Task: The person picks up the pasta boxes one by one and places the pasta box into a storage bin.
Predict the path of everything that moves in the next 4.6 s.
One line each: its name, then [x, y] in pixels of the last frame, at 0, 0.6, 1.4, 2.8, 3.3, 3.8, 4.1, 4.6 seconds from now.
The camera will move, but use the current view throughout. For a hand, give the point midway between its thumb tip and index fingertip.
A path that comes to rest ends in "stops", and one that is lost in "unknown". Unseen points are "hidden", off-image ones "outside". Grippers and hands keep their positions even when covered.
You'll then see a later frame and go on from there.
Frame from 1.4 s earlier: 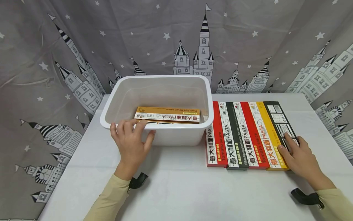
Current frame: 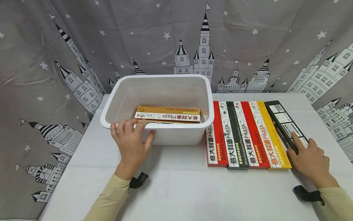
black pasta box with white labels: [290, 131] [290, 130] [290, 130] [286, 105] [264, 86] [231, 76] [211, 80] [191, 84]
right hand: [286, 139] [284, 141] [285, 141] [287, 117] [268, 98] [241, 87] [223, 89] [199, 89]

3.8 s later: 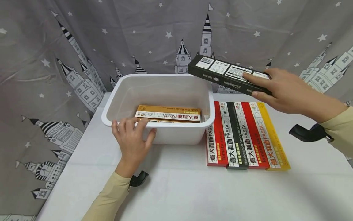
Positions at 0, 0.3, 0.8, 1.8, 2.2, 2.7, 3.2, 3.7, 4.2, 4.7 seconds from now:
black pasta box with white labels: [233, 76] [213, 79] [192, 83] [169, 92] [165, 95] [164, 98] [164, 100] stops
right hand: [242, 87] [224, 89] [200, 88] [166, 96] [160, 99] [159, 101] [161, 103] [162, 103] [164, 105] [166, 106]

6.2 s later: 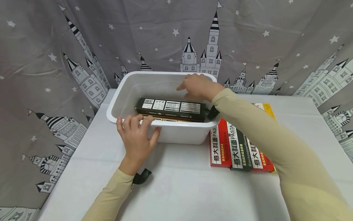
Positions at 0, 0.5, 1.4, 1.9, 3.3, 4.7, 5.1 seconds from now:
yellow pasta box: [267, 110] [267, 110] [267, 110] [267, 110] [273, 132] [279, 133] [281, 132]
right hand: [175, 94] [197, 87] [264, 107] [279, 126] [263, 142] [270, 145] [275, 144]

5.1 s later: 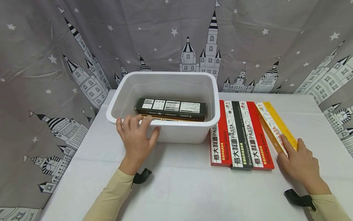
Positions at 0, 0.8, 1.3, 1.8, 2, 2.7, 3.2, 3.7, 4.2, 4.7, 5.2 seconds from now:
yellow pasta box: [279, 131] [280, 131] [279, 129] [283, 122] [284, 115] [271, 89] [237, 80] [203, 86] [178, 96] [162, 103] [165, 109]
right hand: [275, 143] [273, 144] [275, 142] [282, 134] [285, 128] [277, 103] [248, 93] [213, 95] [186, 100] [166, 108] [160, 115]

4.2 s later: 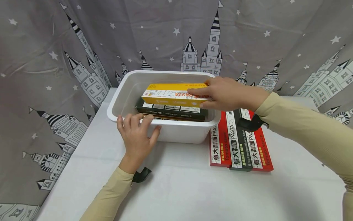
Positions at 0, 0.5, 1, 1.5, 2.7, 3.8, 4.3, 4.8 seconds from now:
yellow pasta box: [179, 95] [163, 103] [166, 108] [167, 112] [167, 114] [171, 117] stops
right hand: [188, 100] [167, 107] [161, 114] [162, 116] [169, 117] [172, 115] [195, 106] [239, 110]

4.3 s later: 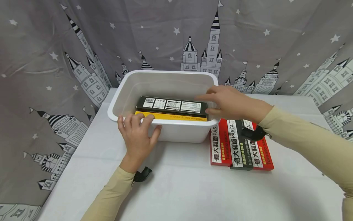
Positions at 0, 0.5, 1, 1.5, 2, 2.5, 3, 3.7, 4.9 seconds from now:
red pasta box: [257, 144] [257, 144] [257, 144] [257, 144] [257, 133] [256, 132] [257, 132] [264, 130] [266, 124]
right hand: [195, 106] [239, 109] [252, 123] [252, 133] [246, 139] [244, 141] [246, 141] [258, 142] [259, 137]

